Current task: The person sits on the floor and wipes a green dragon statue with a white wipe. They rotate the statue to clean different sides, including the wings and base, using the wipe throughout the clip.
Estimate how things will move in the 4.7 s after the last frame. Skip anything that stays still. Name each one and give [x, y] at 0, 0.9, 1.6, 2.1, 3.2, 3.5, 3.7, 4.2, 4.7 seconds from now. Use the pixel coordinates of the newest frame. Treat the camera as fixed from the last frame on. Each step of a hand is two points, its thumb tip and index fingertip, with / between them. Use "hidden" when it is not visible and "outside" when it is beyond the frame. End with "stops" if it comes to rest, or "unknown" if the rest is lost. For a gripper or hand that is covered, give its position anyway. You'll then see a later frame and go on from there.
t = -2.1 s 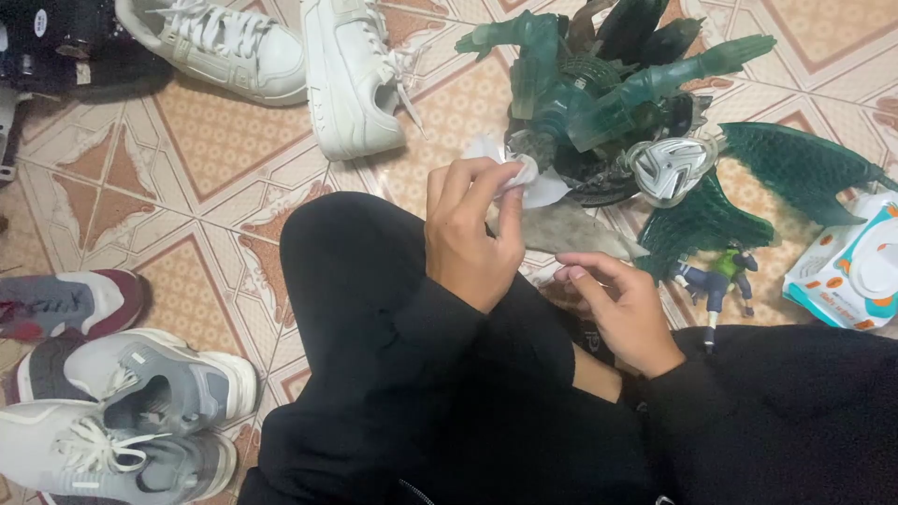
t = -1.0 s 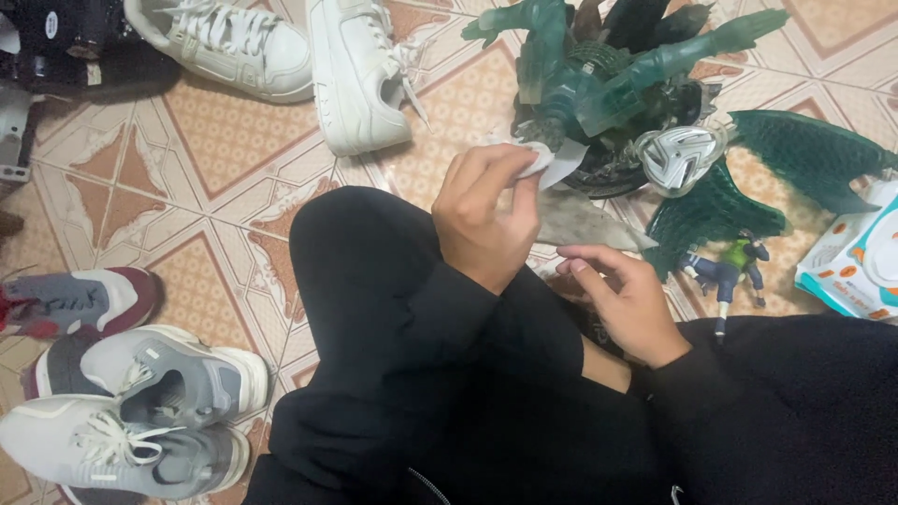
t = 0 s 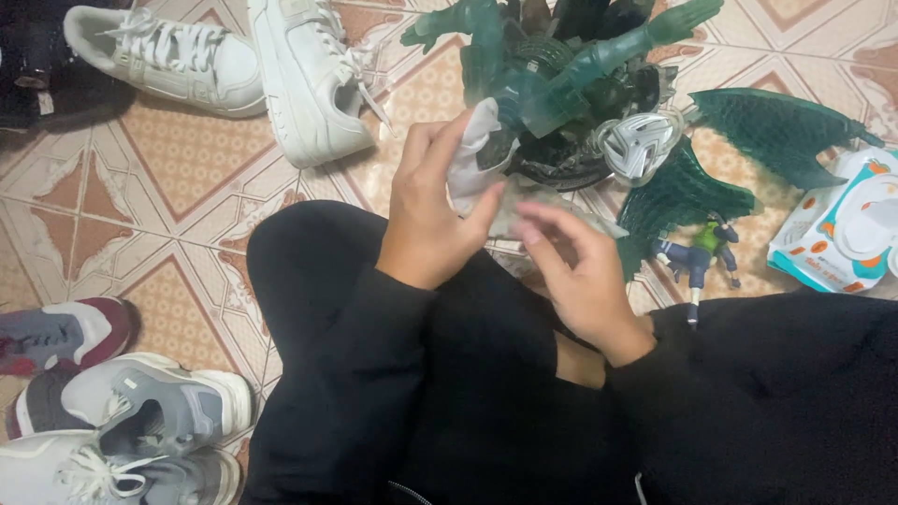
white wet wipe: [474, 154] [496, 156] [490, 148] [486, 162] [527, 207] [549, 201] [614, 238] [512, 127] [487, 118]
left hand: [493, 183]/[477, 105] [480, 166]/[499, 139] [488, 163]/[502, 124] [465, 176]/[500, 153] [525, 216]/[525, 203] [577, 211]/[561, 197] [609, 284]/[639, 223] [471, 142]/[479, 140] [474, 135]/[486, 138]
right hand: [526, 228]/[515, 200] [514, 208]/[517, 150] [499, 207]/[497, 159] [518, 233]/[516, 194] [559, 278]/[548, 256] [578, 231]/[574, 194] [620, 244]/[631, 202] [571, 155]/[496, 115] [509, 89]/[501, 99]

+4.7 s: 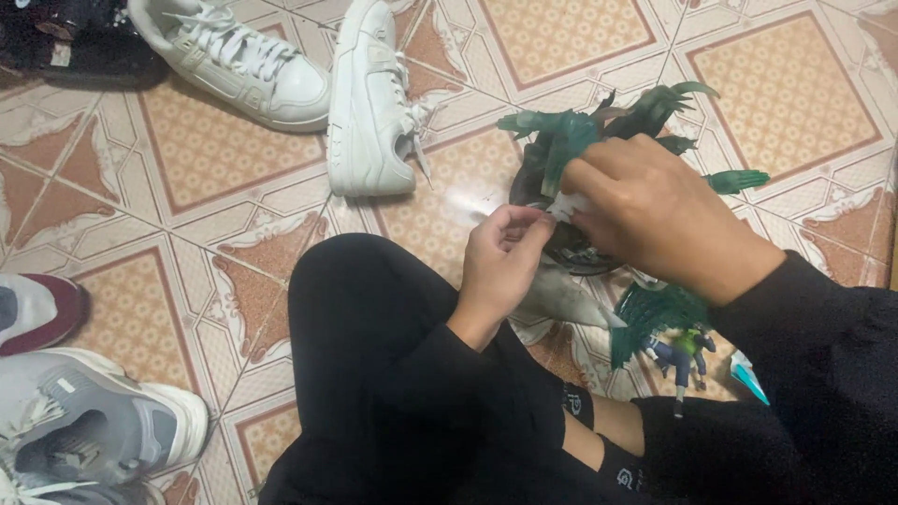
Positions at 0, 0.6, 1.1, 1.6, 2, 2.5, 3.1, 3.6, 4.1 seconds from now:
white wet wipe: [565, 208] [611, 127] [592, 182] [760, 276] [735, 251] [651, 255] [615, 193] [615, 191] [605, 200]
green dragon statue: [578, 166] [578, 166] [578, 166] [603, 180] [573, 195] [535, 219] [550, 228] stops
left hand: [549, 218]/[549, 220] [552, 220]/[554, 222] [553, 218]/[546, 218] [592, 185]/[566, 175] [575, 181]/[538, 157] [530, 179]/[530, 161] [530, 193]/[523, 170] [535, 186]/[532, 161] [536, 181]/[535, 159]
right hand: [590, 190]/[586, 197] [619, 121]/[624, 113] [582, 182]/[585, 181] [764, 278]/[795, 269] [742, 250]/[758, 236] [668, 305]/[692, 268] [633, 204]/[620, 173] [616, 217]/[612, 163] [617, 223]/[601, 172]

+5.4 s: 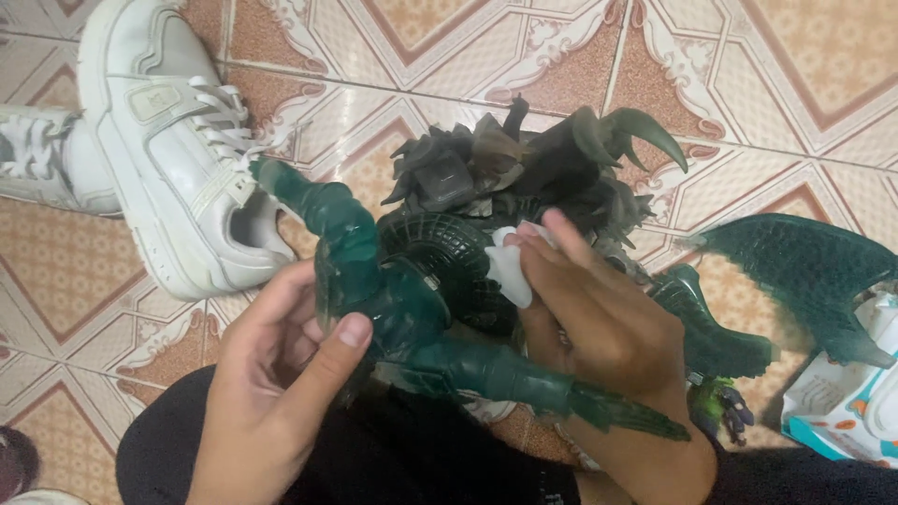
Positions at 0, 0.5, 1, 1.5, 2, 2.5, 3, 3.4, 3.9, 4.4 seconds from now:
white wet wipe: [514, 261] [462, 195] [429, 209] [433, 211] [453, 231] [535, 390] outside outside outside outside
green dragon statue: [456, 260] [463, 251] [459, 261] [461, 264] [466, 254] [487, 238] stops
left hand: [365, 323]/[367, 275] [376, 313]/[374, 255] [366, 323]/[380, 253] [372, 316]/[374, 249] [375, 308]/[369, 234] [369, 289]/[364, 233] [426, 502]/outside [674, 483]/[686, 438] outside/[659, 504] outside
right hand: [529, 289]/[512, 255] [486, 213]/[470, 181] [424, 209]/[398, 211] [437, 214]/[416, 198] [477, 261]/[456, 205] [583, 410]/[530, 377] outside/[806, 425] outside outside outside

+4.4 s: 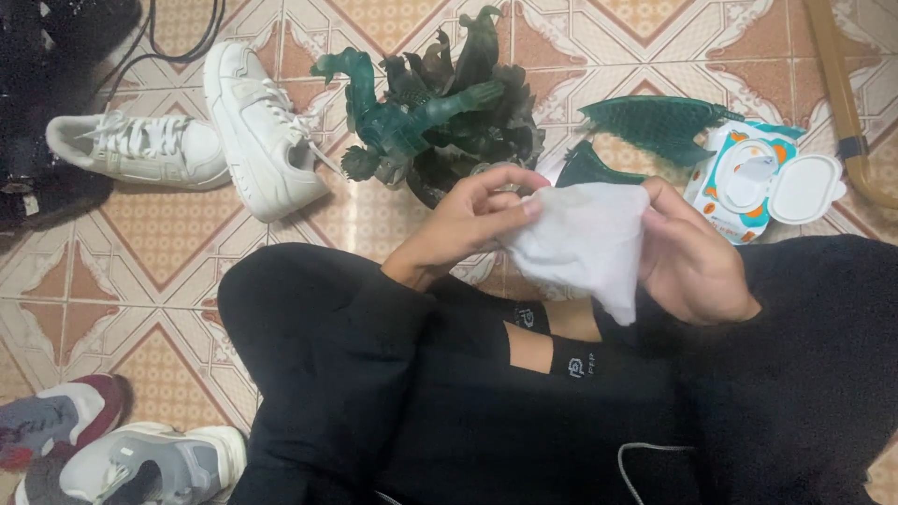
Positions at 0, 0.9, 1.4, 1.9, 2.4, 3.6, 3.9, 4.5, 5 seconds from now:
white wet wipe: [582, 241] [607, 233] [675, 88] [526, 93] [521, 88] [530, 79] [539, 75] [563, 63] [647, 5]
left hand: [538, 211]/[549, 194] [525, 199]/[534, 181] [593, 233]/[597, 222] [619, 242]/[623, 246] [612, 242]/[615, 248] [611, 259]/[617, 262] [610, 262]/[616, 264] [609, 268]/[614, 268] [610, 271]/[614, 273]
right hand: [644, 211]/[625, 211] [632, 206]/[559, 188] [763, 35]/[654, 59] [518, 131]/[510, 69] [511, 108]/[514, 90] [506, 87]/[524, 73] [508, 102]/[524, 67] [556, 94]/[555, 59] outside

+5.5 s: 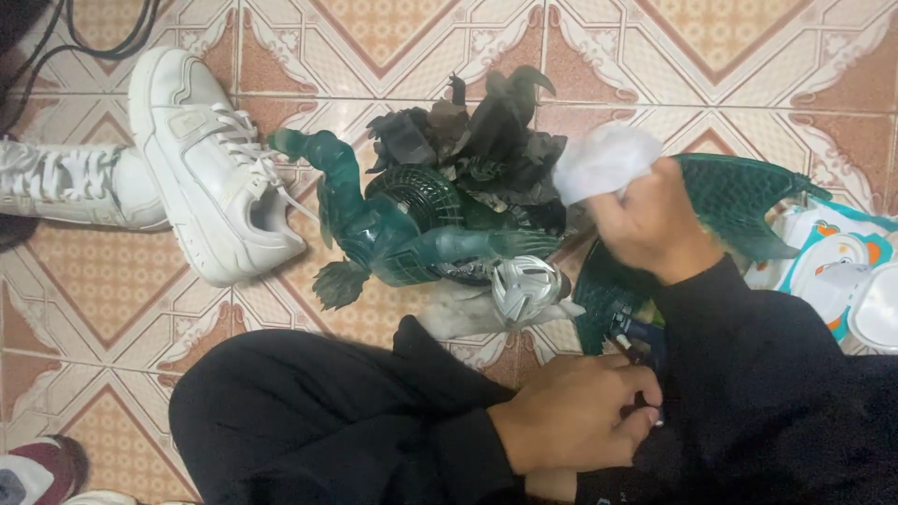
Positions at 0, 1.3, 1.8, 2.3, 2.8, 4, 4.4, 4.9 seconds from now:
white wet wipe: [606, 161] [549, 185] [544, 182] [542, 183] [594, 161] [784, 115] [650, 132] [580, 146]
left hand: [647, 421]/[651, 408] [635, 434]/[635, 420] [630, 435]/[630, 417] [623, 431]/[620, 418] [623, 432]/[620, 415] [614, 437]/[608, 423] [609, 436]/[598, 421] [612, 440]/[608, 420]
right hand: [589, 174]/[583, 204] [567, 227]/[604, 236] [573, 246]/[557, 203] [572, 234]/[614, 254] [592, 168]/[558, 158] [673, 115]/[641, 77] [661, 186]/[626, 101] [542, 184]/[547, 169]

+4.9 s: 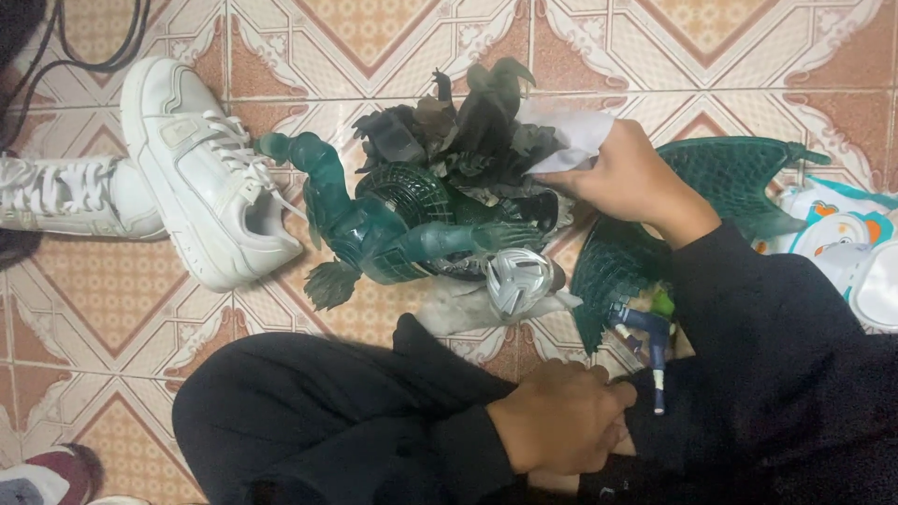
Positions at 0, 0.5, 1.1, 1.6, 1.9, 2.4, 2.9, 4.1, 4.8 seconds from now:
white wet wipe: [572, 139] [583, 139] [560, 179] [576, 176] [578, 182] [568, 180] [634, 151] [561, 149] [545, 139]
left hand: [616, 431]/[612, 412] [611, 431]/[605, 415] [600, 427]/[603, 411] [594, 430]/[602, 411] [596, 427]/[595, 413] [601, 423]/[598, 409] [590, 429]/[594, 416] [596, 431]/[593, 417] [592, 438]/[606, 410]
right hand: [536, 178]/[540, 163] [554, 155]/[572, 168] [561, 216]/[531, 205] [596, 202]/[550, 202] [610, 216]/[626, 218] [608, 205]/[630, 208] [663, 118]/[644, 104] [543, 171]/[540, 140] [532, 153]/[526, 114]

